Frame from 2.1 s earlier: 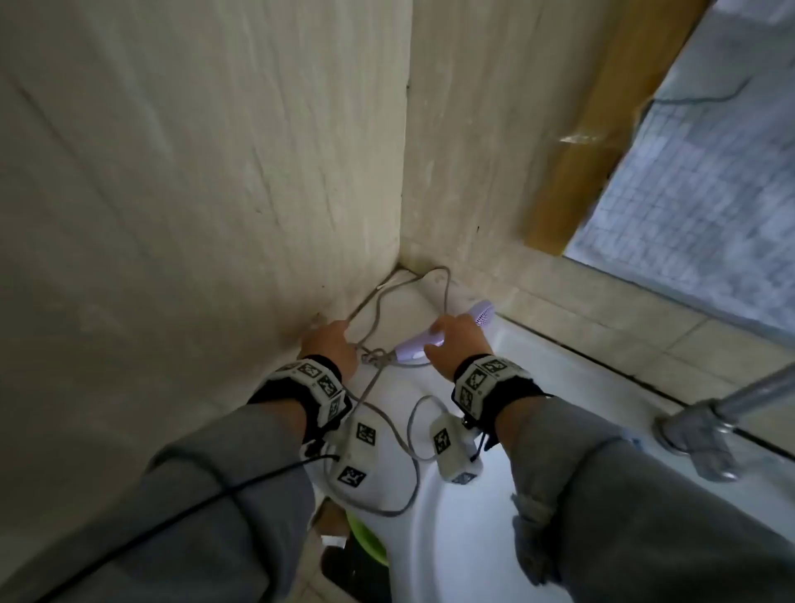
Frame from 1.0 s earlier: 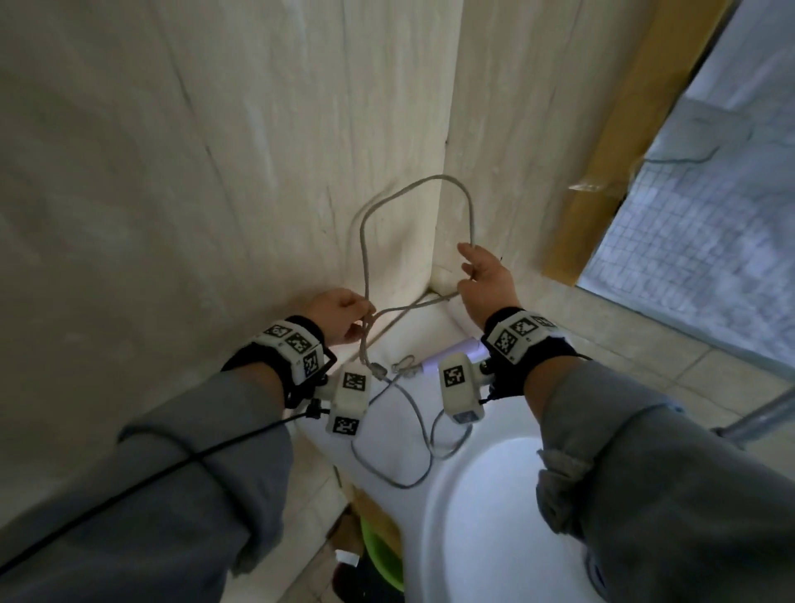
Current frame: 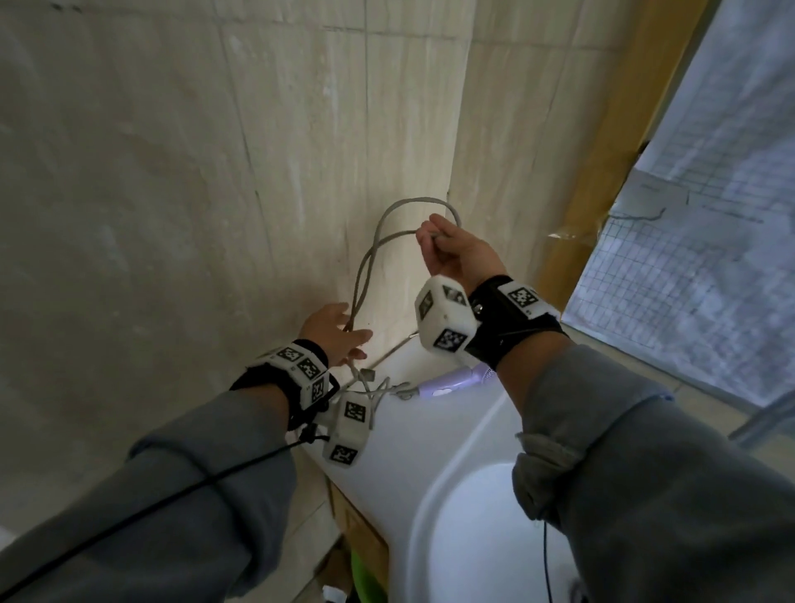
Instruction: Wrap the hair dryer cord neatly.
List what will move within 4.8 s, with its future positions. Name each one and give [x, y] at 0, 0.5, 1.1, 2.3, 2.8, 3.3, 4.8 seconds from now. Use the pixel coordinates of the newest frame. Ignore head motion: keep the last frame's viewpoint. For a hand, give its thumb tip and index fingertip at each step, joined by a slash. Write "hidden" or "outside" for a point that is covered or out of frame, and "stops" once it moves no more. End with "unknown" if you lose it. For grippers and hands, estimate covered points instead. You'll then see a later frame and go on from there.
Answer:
gray hair dryer cord: [373, 261] [366, 311] [391, 303] [403, 252] [429, 257] [431, 194] [414, 250]
left hand: [369, 330]/[347, 304] [367, 298]/[363, 315] [355, 307]/[353, 318] [382, 129]/[400, 128] [433, 216]/[433, 251] [404, 158]/[407, 188] [417, 195]/[411, 233]
right hand: [435, 246]/[428, 222] [406, 272]/[414, 273] [450, 233]/[438, 241] [460, 259]/[470, 253] [428, 213]/[437, 200] [473, 220]/[461, 262] [405, 230]/[412, 192]

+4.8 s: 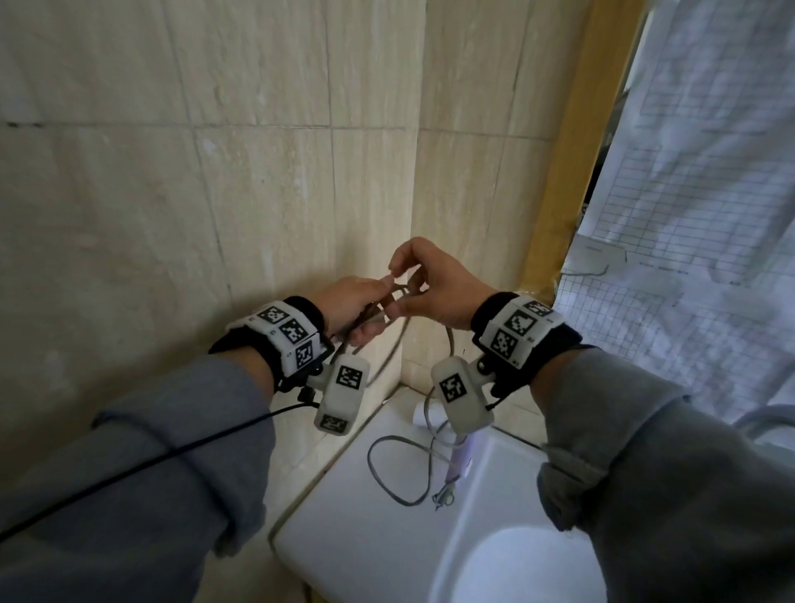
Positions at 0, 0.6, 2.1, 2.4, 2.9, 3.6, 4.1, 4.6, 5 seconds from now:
gray hair dryer cord: [397, 326] [404, 352] [365, 281] [389, 312] [387, 335] [403, 350] [401, 301] [364, 225] [360, 255]
left hand: [394, 272]/[393, 309] [389, 283]/[385, 304] [361, 240]/[369, 262] [388, 279]/[393, 294] [399, 300]/[409, 324] [386, 302]/[383, 325] [377, 251]/[378, 277] [318, 169]/[330, 193] [349, 199]/[358, 226]
right hand: [386, 307]/[389, 270] [391, 278]/[408, 300] [390, 376]/[393, 372] [391, 347]/[384, 344] [399, 312]/[409, 320] [402, 318]/[403, 329] [423, 307]/[416, 341] [459, 338]/[462, 370] [419, 331]/[421, 345]

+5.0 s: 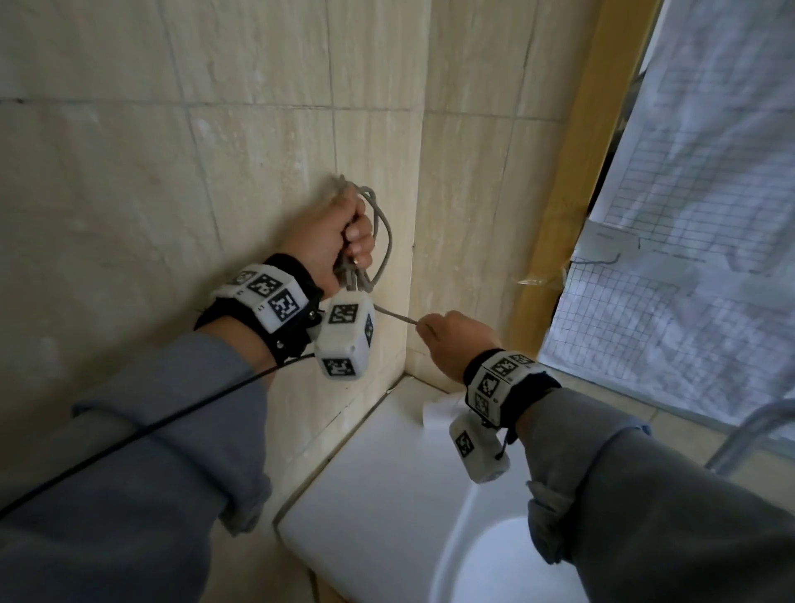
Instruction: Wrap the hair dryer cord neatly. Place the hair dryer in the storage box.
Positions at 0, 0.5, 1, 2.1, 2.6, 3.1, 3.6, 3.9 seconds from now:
purple and white hair dryer: [442, 413] [442, 413] [442, 413] [442, 413] [446, 408] [447, 406] [477, 420] [531, 466]
gray hair dryer cord: [363, 242] [391, 287] [406, 344] [415, 328] [430, 339] [423, 349] [408, 406] [458, 460]
left hand: [351, 184]/[361, 211] [394, 268]/[403, 277] [428, 304]/[403, 327] [440, 348]/[423, 319] [453, 367]/[449, 369] [435, 366]/[435, 365] [434, 393]/[422, 421] [484, 451]/[479, 492]
right hand: [423, 320]/[425, 335] [384, 326]/[396, 312] [407, 321]/[415, 321] [425, 286]/[426, 294] [443, 297]/[439, 307] [459, 398]/[459, 408] [466, 445]/[465, 446] [495, 497]/[494, 478]

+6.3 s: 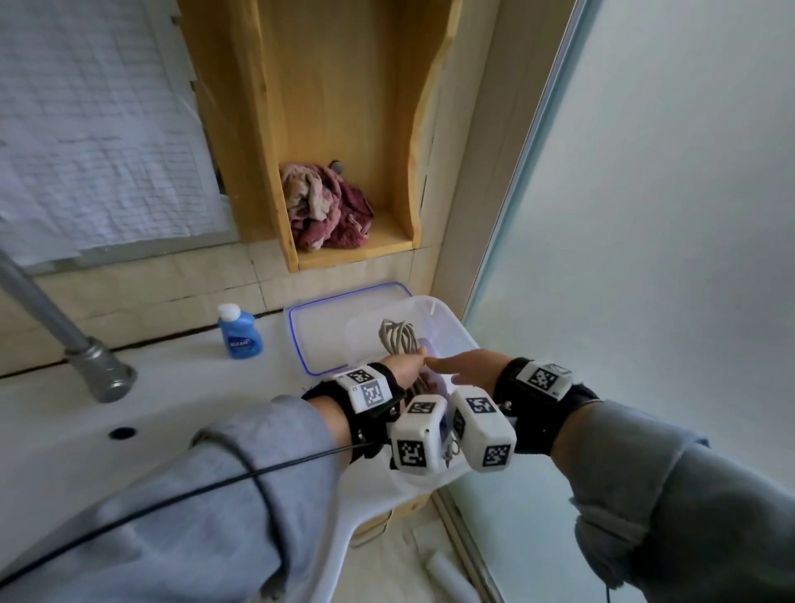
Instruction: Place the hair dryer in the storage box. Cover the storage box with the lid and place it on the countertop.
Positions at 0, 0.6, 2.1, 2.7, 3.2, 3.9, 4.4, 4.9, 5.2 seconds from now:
purple and white hair dryer: [425, 352] [417, 386] stops
gray hair dryer cord: [401, 354] [420, 367] [414, 435] stops
clear plastic storage box: [422, 348] [422, 348] [422, 348] [422, 348] [423, 391] [441, 413] [404, 388] [398, 419] [398, 419]
clear lid with blue rim: [348, 327] [348, 327] [348, 327] [348, 318] [349, 311] [307, 324] [313, 315] [353, 331] [360, 342]
left hand: [431, 346]/[435, 378] [444, 361]/[429, 365] [310, 338]/[311, 338] unknown
right hand: [427, 366]/[439, 378] [392, 354]/[412, 349] [378, 372]/[406, 377] [416, 342]/[423, 342] [466, 353]/[472, 335] [485, 393]/[496, 396] [446, 359]/[463, 382] [423, 336]/[434, 345] [437, 371]/[446, 325]

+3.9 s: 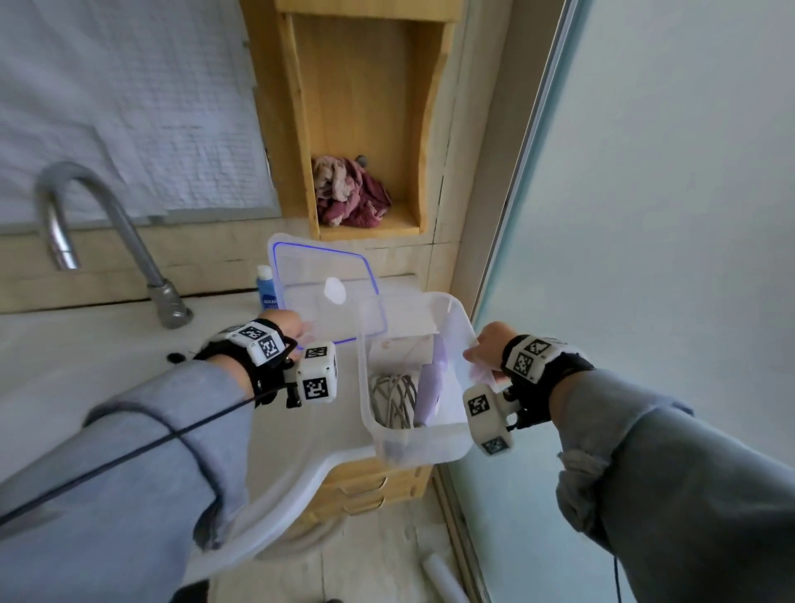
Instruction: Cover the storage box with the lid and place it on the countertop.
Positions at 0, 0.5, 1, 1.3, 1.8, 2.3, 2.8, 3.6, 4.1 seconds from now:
clear plastic storage box: [419, 373] [388, 344] [374, 363] [374, 363] [375, 357] [373, 353] [379, 357] [368, 301] [372, 292]
clear lid with blue rim: [325, 292] [328, 283] [360, 303] [366, 315] [375, 319] [373, 317] [380, 325] [371, 285] [374, 280]
left hand: [305, 327]/[314, 321] [275, 316]/[272, 308] [312, 356]/[314, 318] [310, 340]/[305, 315] [333, 334]/[331, 318] [317, 338]/[317, 318] [331, 334]/[325, 318] [336, 301]/[315, 317] [346, 296]/[321, 308]
right hand: [462, 362]/[473, 368] [430, 327]/[440, 347] [405, 298]/[412, 305] [415, 331]/[436, 300] [411, 332]/[431, 339] [406, 335]/[429, 330] [421, 349]/[430, 350] [412, 288]/[421, 303] [416, 275]/[423, 278]

